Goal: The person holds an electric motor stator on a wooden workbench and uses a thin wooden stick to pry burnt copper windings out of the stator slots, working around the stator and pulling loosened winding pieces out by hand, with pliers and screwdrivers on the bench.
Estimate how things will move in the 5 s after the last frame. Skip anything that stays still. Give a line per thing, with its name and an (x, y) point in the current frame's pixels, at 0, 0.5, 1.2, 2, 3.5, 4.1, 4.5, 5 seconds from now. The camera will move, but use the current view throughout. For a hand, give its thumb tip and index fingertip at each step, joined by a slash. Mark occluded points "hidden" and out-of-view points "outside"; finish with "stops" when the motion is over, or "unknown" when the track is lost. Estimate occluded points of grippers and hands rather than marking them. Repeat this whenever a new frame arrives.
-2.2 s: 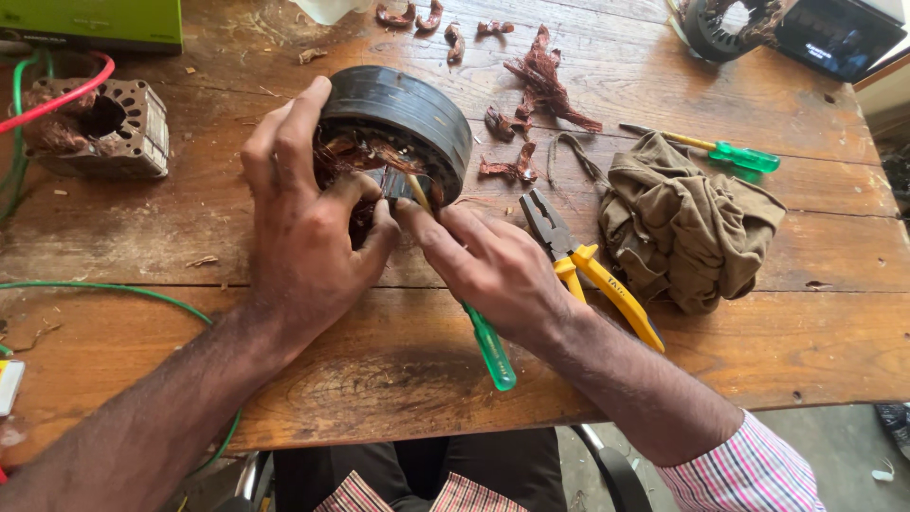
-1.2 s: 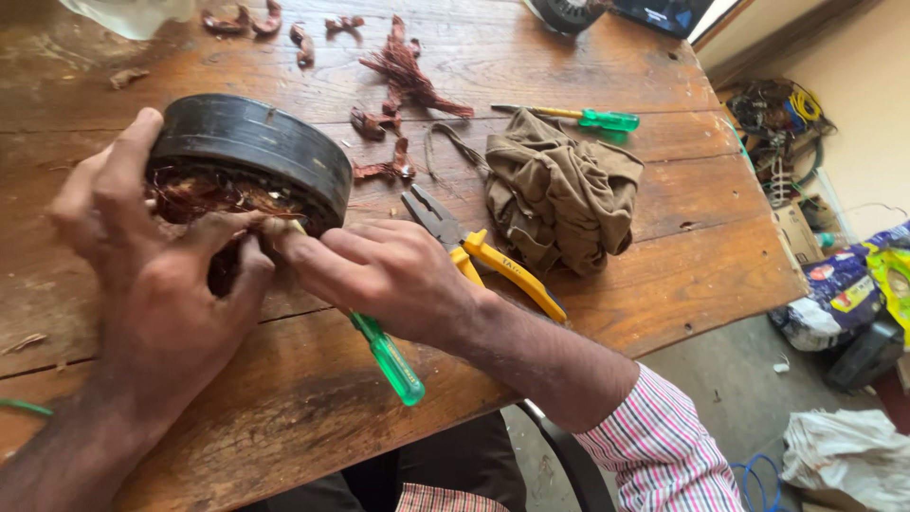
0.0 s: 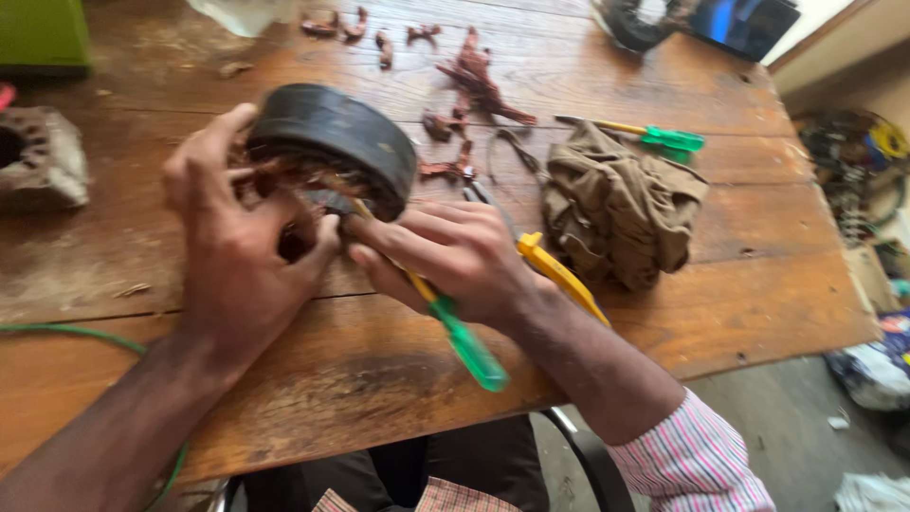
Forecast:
black round motor stator: (330, 154) (340, 151) (333, 145) (339, 155) (353, 161) (344, 163) (329, 161) (322, 161)
long green-handled screwdriver with yellow shaft: (418, 286) (438, 292) (481, 306) (462, 197) (433, 229) (486, 160) (465, 167) (465, 167)
curved bundle of burnt copper windings: (267, 185) (285, 180) (269, 179) (272, 182) (221, 171) (249, 65) stops
left hand: (331, 221)/(296, 226) (330, 215)/(294, 185) (349, 230)/(302, 232) (336, 215)/(297, 217) (300, 211)/(283, 178) (308, 197)/(298, 107) (309, 196)/(287, 106) (334, 198)/(288, 112)
right hand: (368, 254)/(361, 226) (374, 265)/(381, 258) (423, 250)/(425, 260) (407, 175)/(400, 132) (374, 254)/(397, 151) (491, 146)/(472, 123) (405, 176)/(429, 167) (339, 209)/(343, 155)

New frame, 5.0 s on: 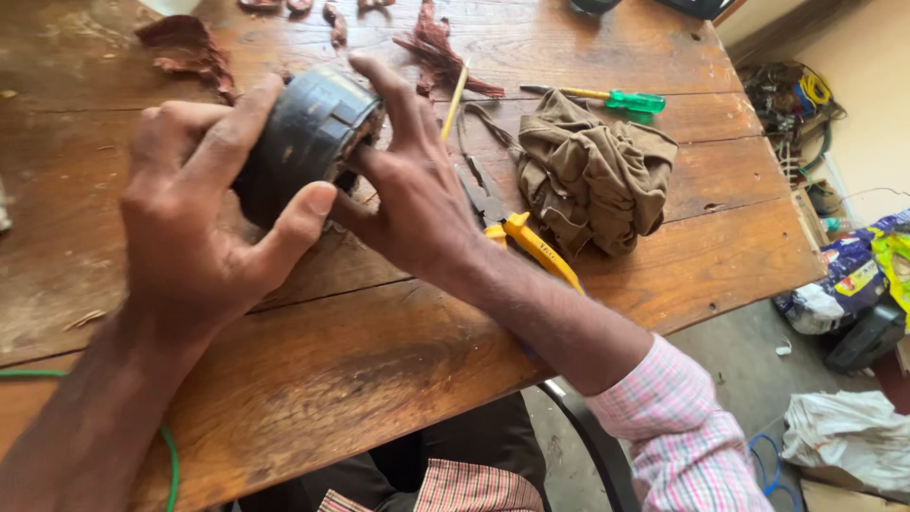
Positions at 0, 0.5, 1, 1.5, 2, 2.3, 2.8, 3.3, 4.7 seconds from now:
black round motor stator: (304, 149) (320, 148) (316, 143) (315, 142) (324, 145) (313, 141) (307, 147) (312, 142) (315, 141)
left hand: (325, 189)/(265, 98) (336, 192)/(283, 104) (327, 196)/(273, 98) (331, 188)/(275, 99) (338, 166)/(282, 77) (331, 185)/(266, 143) (303, 208)/(272, 196) (311, 184)/(230, 79) (321, 191)/(242, 79)
right hand: (324, 200)/(323, 142) (353, 190)/(345, 165) (341, 199)/(350, 174) (328, 186)/(332, 155) (340, 186)/(345, 159) (350, 193)/(351, 161) (337, 193)/(333, 165) (336, 195)/(342, 171) (342, 190)/(336, 178)

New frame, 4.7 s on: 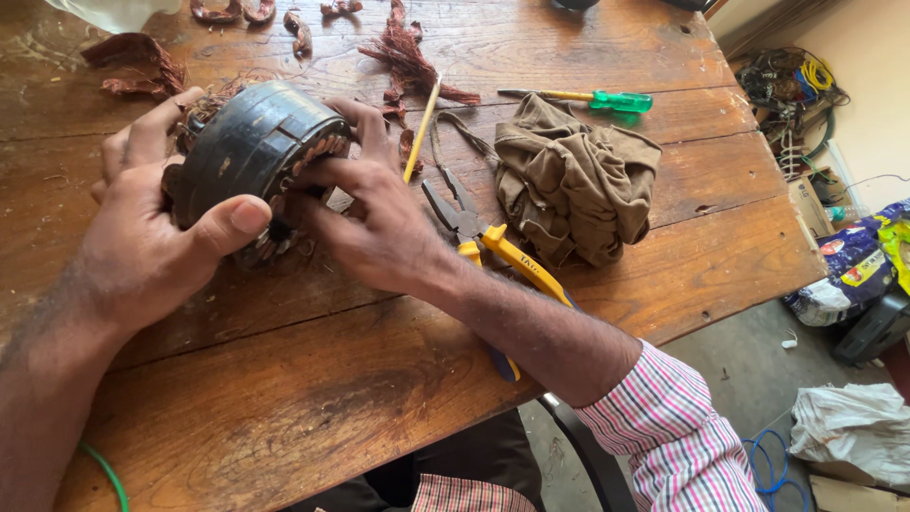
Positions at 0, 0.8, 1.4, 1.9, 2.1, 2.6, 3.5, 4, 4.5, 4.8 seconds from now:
black round motor stator: (262, 165) (259, 163) (259, 164) (259, 165) (259, 162) (265, 161) (265, 162) (265, 167) (241, 172) (242, 171)
yellow-handled pliers: (485, 246) (485, 246) (485, 246) (485, 246) (485, 246) (485, 246) (485, 246) (485, 246) (517, 248) (507, 313)
left hand: (262, 222)/(182, 101) (254, 225)/(222, 155) (249, 226)/(226, 184) (267, 230)/(173, 109) (262, 226)/(184, 109) (266, 224)/(244, 144) (268, 228)/(246, 144) (248, 216)/(193, 144) (213, 202)/(166, 144) (217, 200)/(171, 140)
right hand: (296, 214)/(291, 201) (293, 215)/(298, 187) (293, 208)/(312, 194) (292, 207)/(286, 187) (292, 207)/(290, 203) (325, 211)/(305, 186) (294, 210)/(296, 176) (437, 252)/(470, 195) (540, 291)/(550, 280) (506, 370)/(463, 363)

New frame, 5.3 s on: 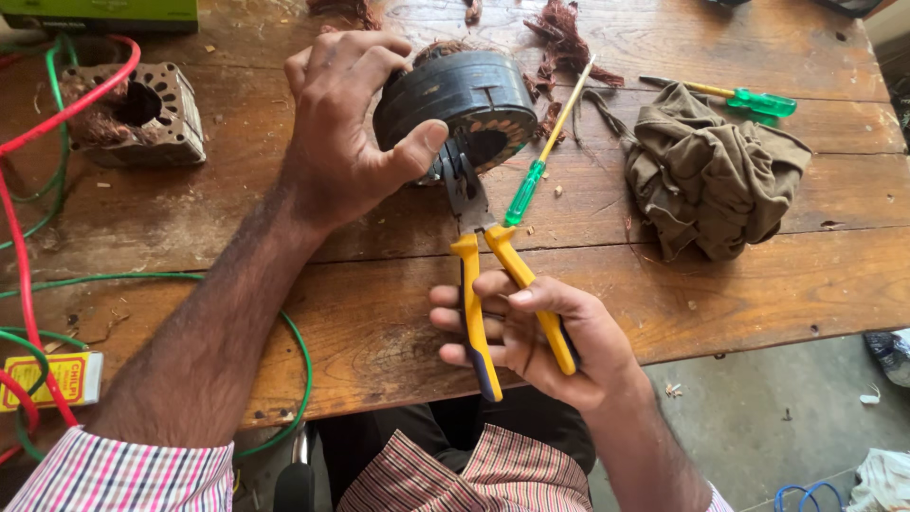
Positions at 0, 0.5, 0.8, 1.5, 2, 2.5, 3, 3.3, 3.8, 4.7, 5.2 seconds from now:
yellow-handled pliers: (485, 247) (484, 243) (483, 189) (520, 239) (488, 205) (523, 188) (492, 238) (496, 216) (557, 255) (634, 215) (634, 215)
left hand: (436, 138)/(402, 88) (436, 141)/(400, 86) (443, 143)/(405, 94) (439, 132)/(420, 77) (441, 135)/(431, 80) (446, 133)/(428, 74) (445, 137)/(430, 80) (443, 134)/(427, 79) (444, 138)/(425, 85) (445, 135)/(448, 70) (448, 130)/(459, 74)
right hand: (522, 294)/(481, 285) (509, 302)/(505, 295) (488, 244)/(485, 245) (567, 294)/(523, 283) (526, 240)/(505, 247) (567, 223)/(516, 216) (560, 278)/(508, 281) (546, 252)/(525, 260) (570, 327)/(544, 294) (484, 193)/(462, 164) (483, 185)/(468, 163)

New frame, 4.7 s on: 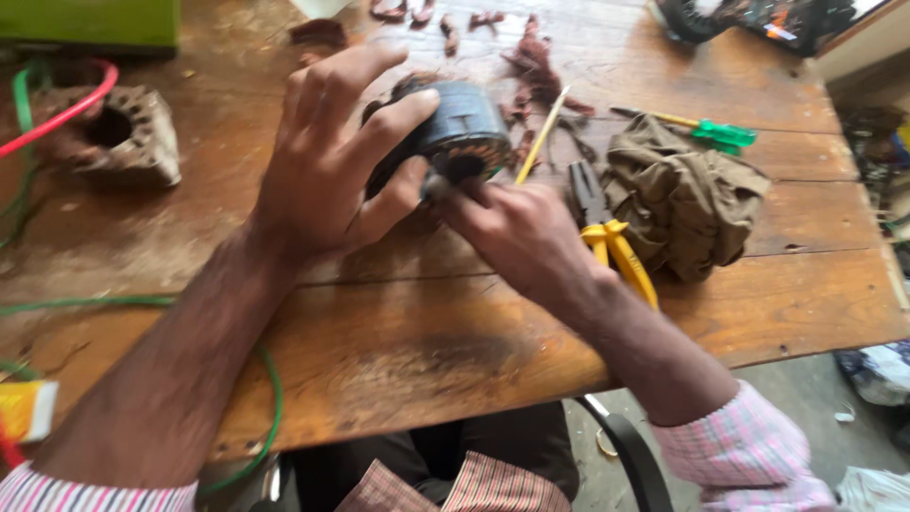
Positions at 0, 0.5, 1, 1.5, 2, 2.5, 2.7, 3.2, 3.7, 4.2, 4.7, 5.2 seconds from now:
left hand: (416, 161)/(418, 100) (419, 157)/(429, 103) (421, 157)/(431, 105) (417, 162)/(425, 105) (422, 156)/(400, 101) (429, 159)/(412, 96) (428, 162)/(409, 76) (430, 163)/(375, 58) (426, 160)/(333, 62) (418, 165)/(403, 120) (419, 161)/(404, 120) (422, 162)/(401, 112)
right hand: (458, 218)/(435, 189) (457, 210)/(442, 189) (447, 196)/(440, 156) (438, 205)/(441, 172) (430, 205)/(441, 180) (444, 185)/(447, 166) (445, 184)/(448, 166) (437, 199)/(446, 174) (447, 194)/(454, 174) (463, 205)/(453, 181) (449, 213)/(451, 180) (451, 206)/(446, 185)

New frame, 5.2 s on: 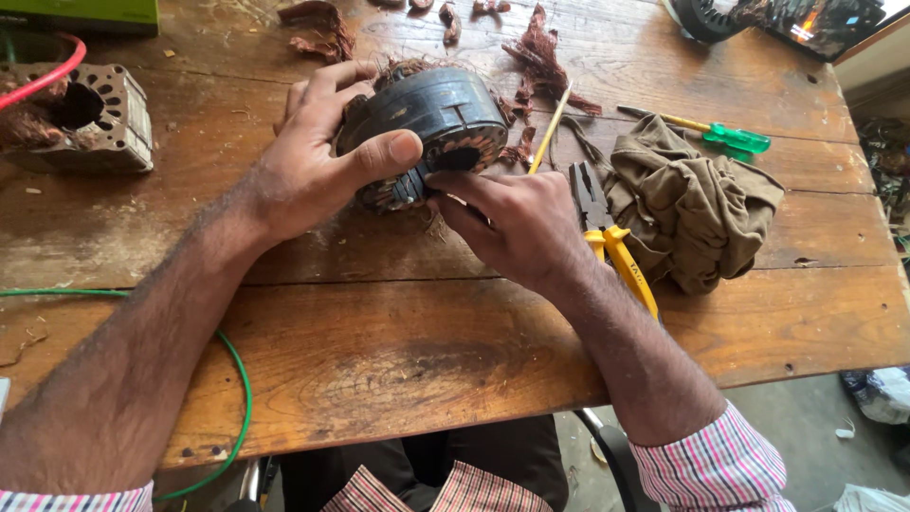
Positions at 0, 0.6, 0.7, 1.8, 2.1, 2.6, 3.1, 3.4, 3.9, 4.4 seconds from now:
left hand: (401, 156)/(388, 103) (398, 160)/(391, 113) (396, 160)/(387, 110) (399, 161)/(394, 94) (394, 164)/(393, 110) (396, 160)/(369, 77) (394, 159)/(371, 75) (394, 161)/(376, 93) (396, 158)/(374, 79) (398, 158)/(370, 77)
right hand: (436, 205)/(432, 183) (437, 206)/(433, 189) (440, 206)/(433, 187) (428, 207)/(436, 189) (429, 222)/(439, 193) (429, 210)/(440, 189) (430, 225)/(432, 188) stops

